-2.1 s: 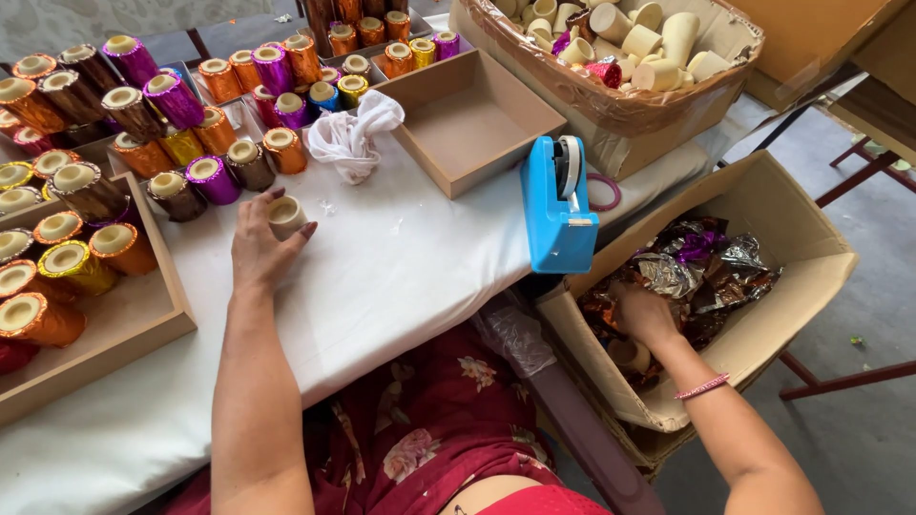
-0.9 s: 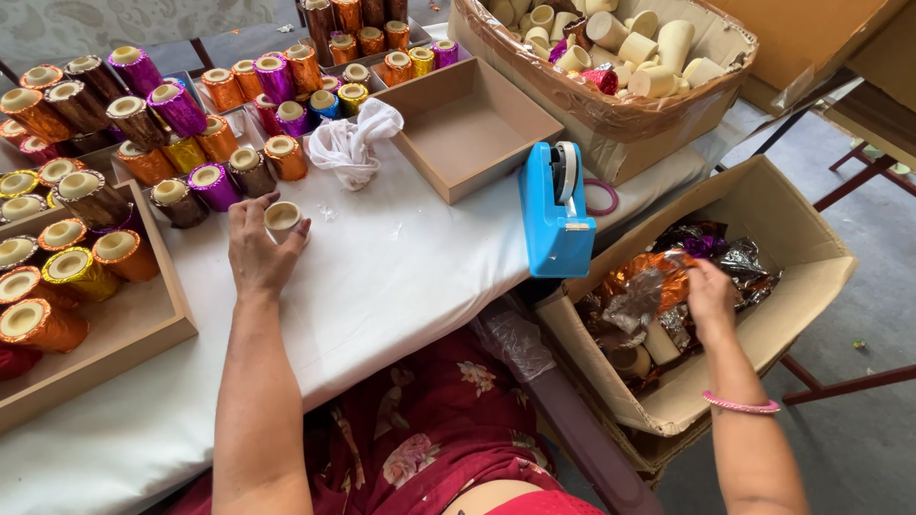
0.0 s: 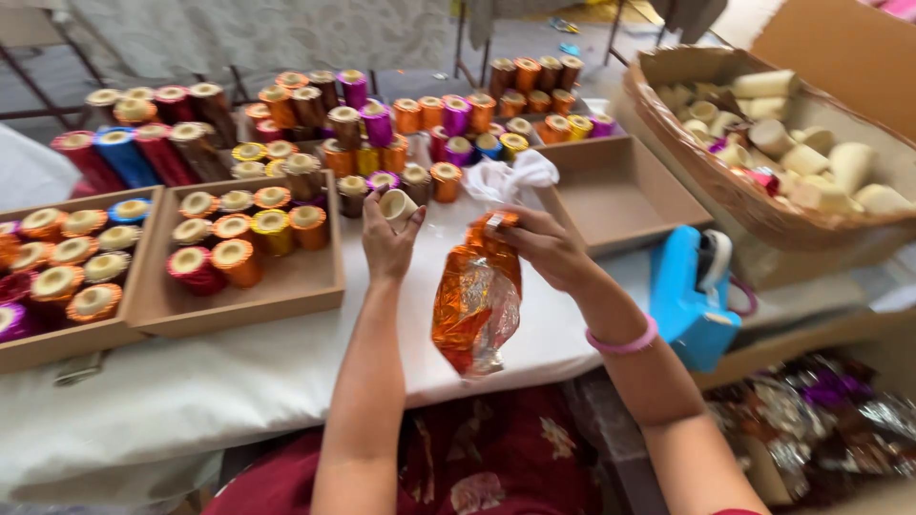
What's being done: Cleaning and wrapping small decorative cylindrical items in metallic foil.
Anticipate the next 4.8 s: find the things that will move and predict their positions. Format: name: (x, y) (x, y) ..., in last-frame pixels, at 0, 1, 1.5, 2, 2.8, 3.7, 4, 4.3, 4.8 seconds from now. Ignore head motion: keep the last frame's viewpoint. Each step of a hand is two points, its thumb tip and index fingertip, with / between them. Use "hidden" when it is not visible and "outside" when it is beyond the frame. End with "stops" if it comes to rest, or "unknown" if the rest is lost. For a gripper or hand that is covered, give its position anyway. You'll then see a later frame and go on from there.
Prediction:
small cream cylindrical tube: (398, 209) (426, 228) (455, 199) (429, 232) (441, 272) (424, 241) (422, 240) hidden hidden
orange and silver foil sheet: (477, 298) (430, 269) (423, 242) (419, 215) (419, 224) (423, 221) (421, 221) (420, 221) (427, 226)
left hand: (425, 207)/(387, 192) (425, 243)/(399, 188) (432, 278)/(396, 210) (398, 241)/(402, 233) (413, 288)/(404, 219) (422, 263)/(409, 230) (424, 223)/(418, 232) (426, 265)/(420, 230) (412, 234)/(413, 234)
right hand: (500, 226)/(482, 224) (420, 246)/(407, 219) (433, 212)/(460, 190) (419, 215)/(433, 215) (452, 286)/(431, 265) (454, 293)/(442, 273) (449, 247)/(445, 242) (444, 238)/(440, 228) (444, 214)/(442, 206)

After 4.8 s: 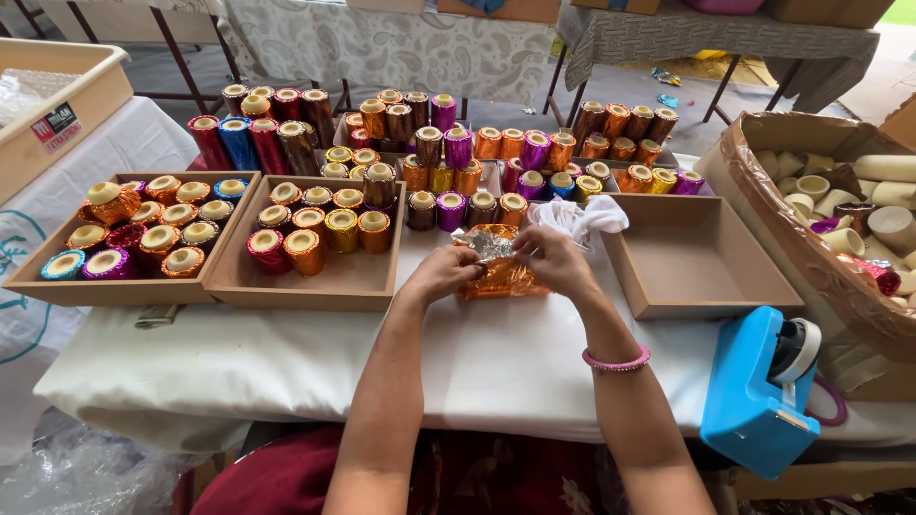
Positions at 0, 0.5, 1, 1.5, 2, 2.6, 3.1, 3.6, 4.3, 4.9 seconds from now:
orange and silver foil sheet: (497, 265) (490, 264) (490, 262) (497, 262) (502, 289) (497, 284) (504, 281) (490, 279) (496, 289) (500, 282)
left hand: (480, 270)/(481, 269) (480, 265)/(484, 264) (467, 258)/(462, 231) (488, 273)/(485, 256) (482, 290)/(482, 277) (492, 288)/(485, 279) (498, 286)/(483, 280) (469, 247)/(460, 244) (489, 287)/(491, 272) (493, 287)/(492, 277)
right hand: (516, 256)/(514, 248) (488, 304)/(489, 271) (495, 299)/(492, 262) (492, 296)/(499, 245) (501, 275)/(496, 276) (501, 253)/(499, 262) (535, 235)/(543, 232) (496, 297)/(494, 274) (498, 282)/(502, 267) (510, 261)/(514, 256)

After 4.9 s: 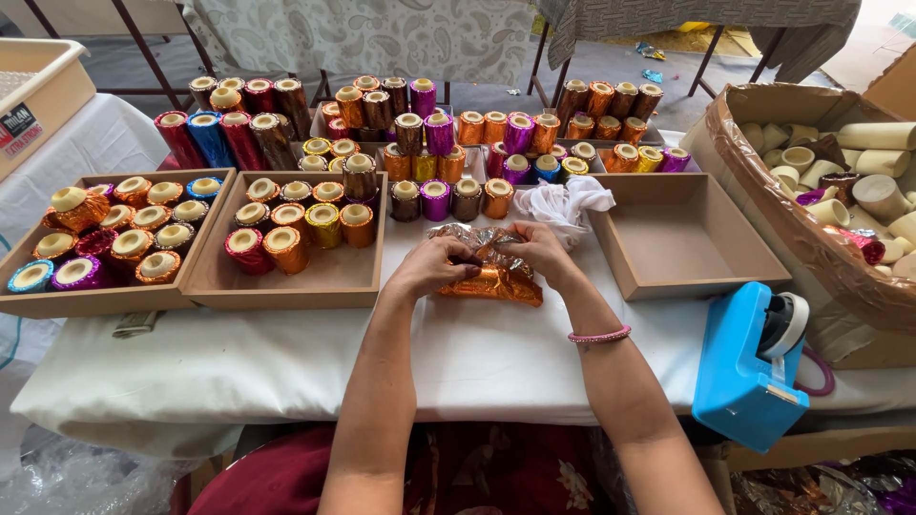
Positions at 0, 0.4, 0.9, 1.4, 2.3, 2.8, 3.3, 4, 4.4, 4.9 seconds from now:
orange and silver foil sheet: (487, 269) (486, 270) (486, 275) (479, 276) (468, 252) (464, 245) (472, 248) stops
left hand: (479, 275)/(478, 264) (476, 272)/(476, 262) (460, 265)/(438, 213) (462, 270)/(464, 261) (461, 243)/(457, 234) (470, 252)/(458, 205) (452, 249)/(463, 236) (465, 248)/(464, 242) (463, 252)/(464, 244) (463, 252)/(468, 227)
right hand: (495, 248)/(499, 242) (489, 266)/(485, 239) (487, 274)/(476, 252) (487, 277)/(474, 255) (480, 260)/(476, 240) (482, 254)/(473, 239) (482, 267)/(475, 236) (482, 262)/(480, 242) (494, 230)/(492, 219) (490, 237)/(488, 229)

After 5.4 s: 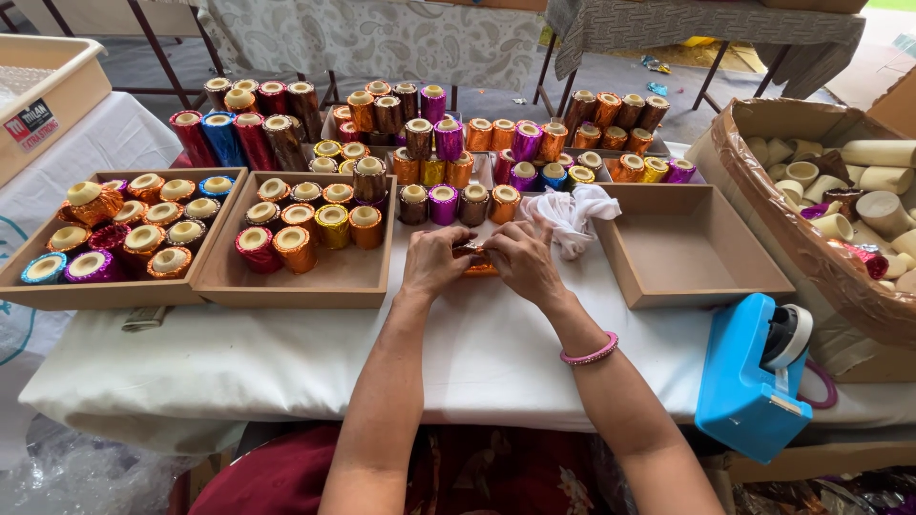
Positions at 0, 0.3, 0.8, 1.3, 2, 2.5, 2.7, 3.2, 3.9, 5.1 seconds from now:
orange and silver foil sheet: (479, 259) (482, 260) (484, 256) (479, 260) (477, 259) (479, 259) (479, 259) (476, 256) (487, 254) (514, 247)
left hand: (476, 257)/(472, 236) (470, 257)/(477, 247) (469, 259)/(477, 235) (474, 253)/(475, 230) (474, 247)/(474, 221) (471, 254)/(481, 237) (472, 254)/(480, 235) (467, 255)/(464, 234) (477, 272)/(473, 251) (498, 266)/(489, 240)
right hand: (488, 254)/(485, 248) (497, 244)/(493, 238) (499, 245)/(497, 225) (487, 258)/(483, 251) (485, 257)/(483, 254) (490, 256)/(485, 245) (490, 257)/(479, 244) (492, 256)/(480, 250) (497, 249)/(496, 239) (803, 377)/(786, 375)

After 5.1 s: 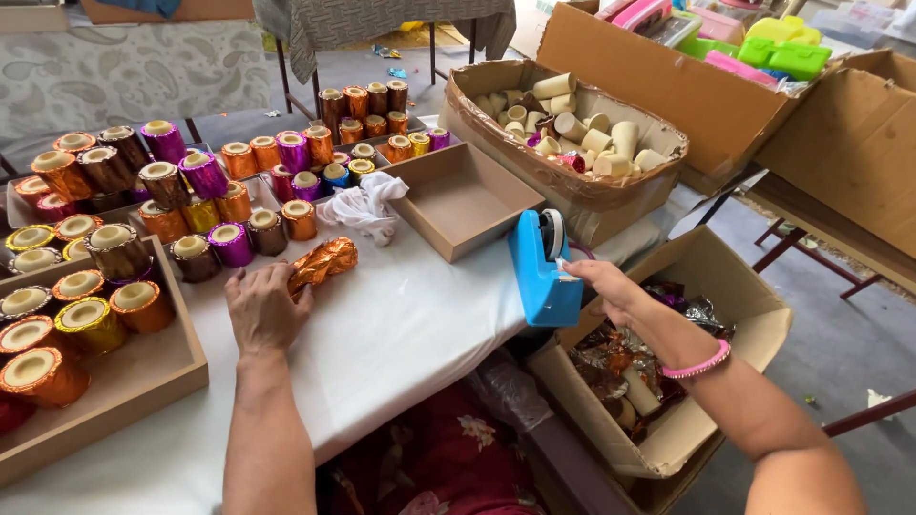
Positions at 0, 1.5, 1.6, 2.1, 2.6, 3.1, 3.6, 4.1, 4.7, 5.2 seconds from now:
orange and silver foil sheet: (318, 265) (313, 270) (309, 274) (288, 281) (293, 282) (297, 279) (293, 276) (303, 275) (297, 275) (290, 277)
left hand: (310, 289)/(289, 269) (314, 289)/(294, 275) (310, 293)/(293, 269) (307, 288)/(265, 243) (305, 295)/(266, 238) (304, 296)/(283, 264) (306, 293)/(286, 269) (307, 295)/(268, 240) (302, 294)/(256, 240) (297, 294)/(251, 234)
right hand: (568, 266)/(560, 270) (324, 273)/(303, 239) (287, 241)/(283, 203) (291, 261)/(299, 227) (289, 274)/(301, 237) (297, 277)/(312, 255) (299, 279)/(308, 268) (321, 215)/(330, 208) (295, 232)/(297, 209) (294, 257)/(300, 234)

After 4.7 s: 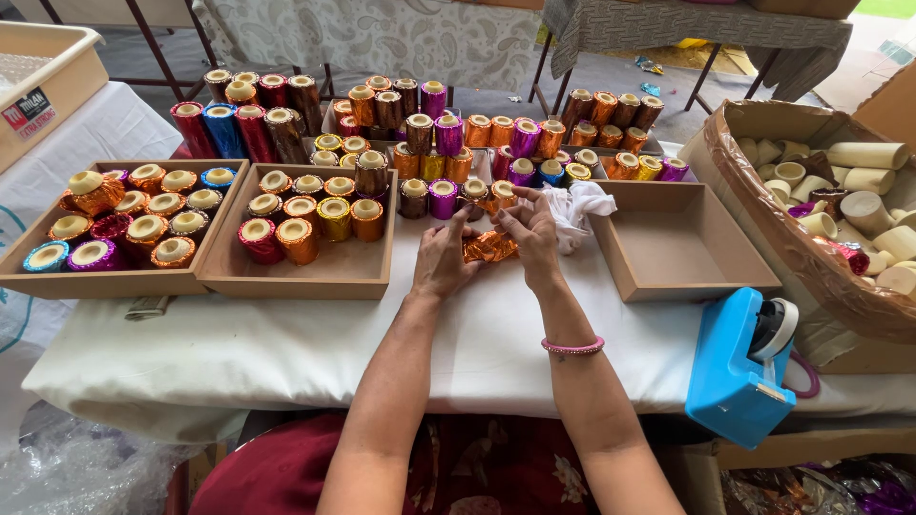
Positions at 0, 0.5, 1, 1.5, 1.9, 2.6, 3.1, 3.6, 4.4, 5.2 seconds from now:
orange and silver foil sheet: (487, 248) (480, 247) (484, 247) (483, 245) (477, 246) (478, 247) (473, 250) (474, 229) stops
left hand: (482, 265)/(470, 205) (478, 263)/(469, 199) (477, 265)/(472, 202) (479, 261)/(469, 200) (477, 260)/(468, 198) (476, 262)/(473, 199) (465, 226)/(436, 185) (477, 235)/(465, 209) (474, 252)/(466, 215) (476, 238)/(457, 218)
right hand: (503, 210)/(513, 191) (491, 231)/(503, 214) (488, 242)/(508, 230) (490, 260)/(512, 234) (493, 258)/(482, 236) (489, 256)/(484, 234) (482, 272)/(484, 235) (466, 243)/(492, 205) (480, 242)/(487, 231) (474, 234)/(493, 219)

